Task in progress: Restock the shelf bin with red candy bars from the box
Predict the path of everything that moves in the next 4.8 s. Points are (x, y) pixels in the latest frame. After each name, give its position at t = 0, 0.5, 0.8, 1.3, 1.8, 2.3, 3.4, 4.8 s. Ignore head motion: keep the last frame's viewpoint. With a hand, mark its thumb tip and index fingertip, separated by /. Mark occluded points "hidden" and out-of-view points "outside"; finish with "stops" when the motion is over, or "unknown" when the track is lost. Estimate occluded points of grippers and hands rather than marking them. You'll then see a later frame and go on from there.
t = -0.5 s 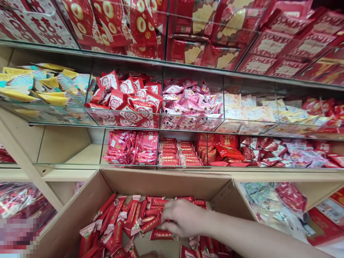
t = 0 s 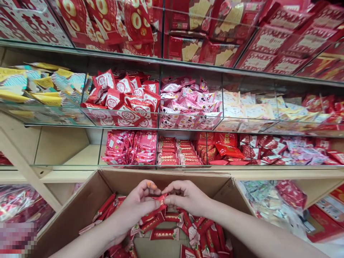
red candy bar: (160, 200) (161, 188) (160, 182) (160, 177) (160, 180) (160, 185) (159, 181) (168, 154)
left hand: (162, 203)/(157, 192) (155, 188)/(153, 185) (150, 184)/(149, 176) (146, 178)/(143, 176) (150, 184)/(146, 171) (149, 181)/(149, 176) (145, 176)/(143, 177) (167, 201)/(162, 204)
right hand: (165, 199)/(163, 196) (169, 184)/(170, 184) (171, 182)/(173, 176) (180, 181)/(176, 185) (177, 183)/(173, 176) (174, 180)/(175, 183) (171, 184)/(174, 177) (170, 155)/(169, 154)

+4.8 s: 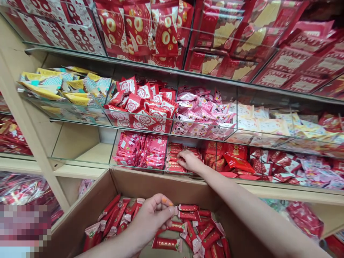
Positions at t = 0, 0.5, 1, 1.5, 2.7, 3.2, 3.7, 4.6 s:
red candy bar: (167, 244) (167, 244) (167, 244) (169, 246) (172, 191) (174, 196) (175, 189) (172, 183)
left hand: (178, 207)/(172, 210) (180, 228)/(174, 226) unknown
right hand: (179, 161)/(177, 159) (177, 158)/(178, 157) outside/(170, 242) (181, 257)/(174, 245) (182, 189)/(176, 193) (182, 204)/(175, 188) (187, 185)/(187, 186) (181, 191)/(178, 184)

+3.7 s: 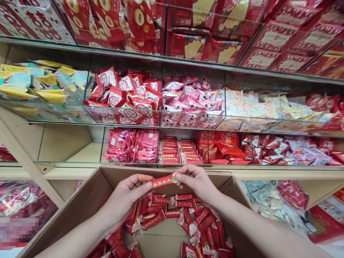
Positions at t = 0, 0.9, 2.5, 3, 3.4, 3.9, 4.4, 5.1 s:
red candy bar: hidden hidden hidden hidden hidden hidden (165, 198) (167, 191)
red candy bar: hidden hidden hidden hidden hidden hidden (177, 219) (185, 219)
red candy bar: hidden hidden hidden hidden hidden hidden (159, 224) (168, 217)
left hand: (153, 184)/(152, 179) (168, 203)/(164, 195) unknown
right hand: (176, 176)/(178, 177) (172, 183)/(169, 176) outside/(186, 236) outside/(183, 235) outside/(180, 231) (192, 243)/(181, 231) (163, 214)/(161, 196) (168, 201)/(165, 183)

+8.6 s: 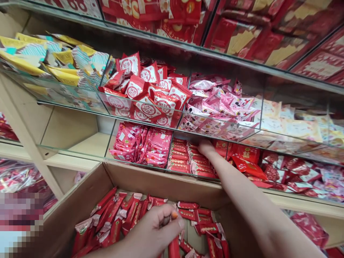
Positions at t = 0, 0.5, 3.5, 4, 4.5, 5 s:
red candy bar: hidden hidden (182, 202) (186, 212) (178, 197) (180, 198)
red candy bar: (174, 245) (171, 244) outside outside outside (161, 235)
red candy bar: outside (149, 253) outside outside outside (139, 250)
left hand: (187, 220)/(181, 230) (181, 212)/(179, 214) (191, 226)/(190, 223) (195, 240)/(188, 241) (190, 222)/(185, 218) (175, 196)/(175, 190)

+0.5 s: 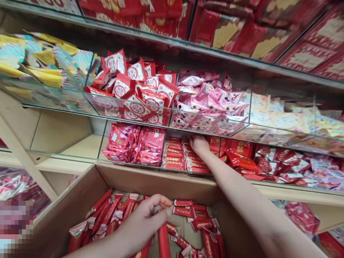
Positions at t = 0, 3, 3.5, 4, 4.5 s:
red candy bar: hidden (174, 199) (177, 208) (169, 195) (172, 195)
red candy bar: (163, 240) outside outside outside (152, 233)
red candy bar: (142, 251) outside outside outside (129, 248)
left hand: (174, 209)/(172, 210) (182, 221)/(182, 218) (186, 235)/(180, 236) (180, 218)/(177, 214) (166, 193)/(166, 188)

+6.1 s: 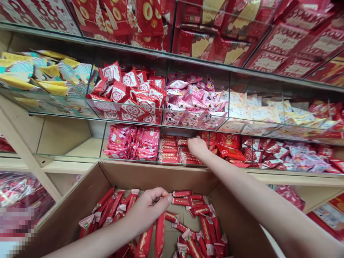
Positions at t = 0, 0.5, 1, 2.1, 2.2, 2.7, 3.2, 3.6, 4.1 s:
red candy bar: (160, 234) (157, 225) (158, 208) (183, 140) (184, 141) (184, 142) hidden hidden hidden
red candy bar: (144, 242) (145, 232) (143, 224) (142, 225) (142, 226) (143, 223) (142, 223) (143, 227) (143, 227)
left hand: (174, 197)/(170, 207) (171, 200)/(167, 210) (160, 178)/(162, 182) (161, 178)/(162, 176) (163, 181)/(164, 181) (166, 185)/(166, 187) (166, 190)/(165, 194) (167, 194)/(166, 196) (168, 195)/(165, 199)
right hand: (190, 144)/(190, 145) (186, 144)/(187, 142) (183, 142)/(183, 143) (189, 143)/(189, 142) (191, 140)/(191, 141) (185, 143)/(186, 140) (183, 143)/(185, 141) (182, 143)/(184, 142) (177, 141)/(182, 143)

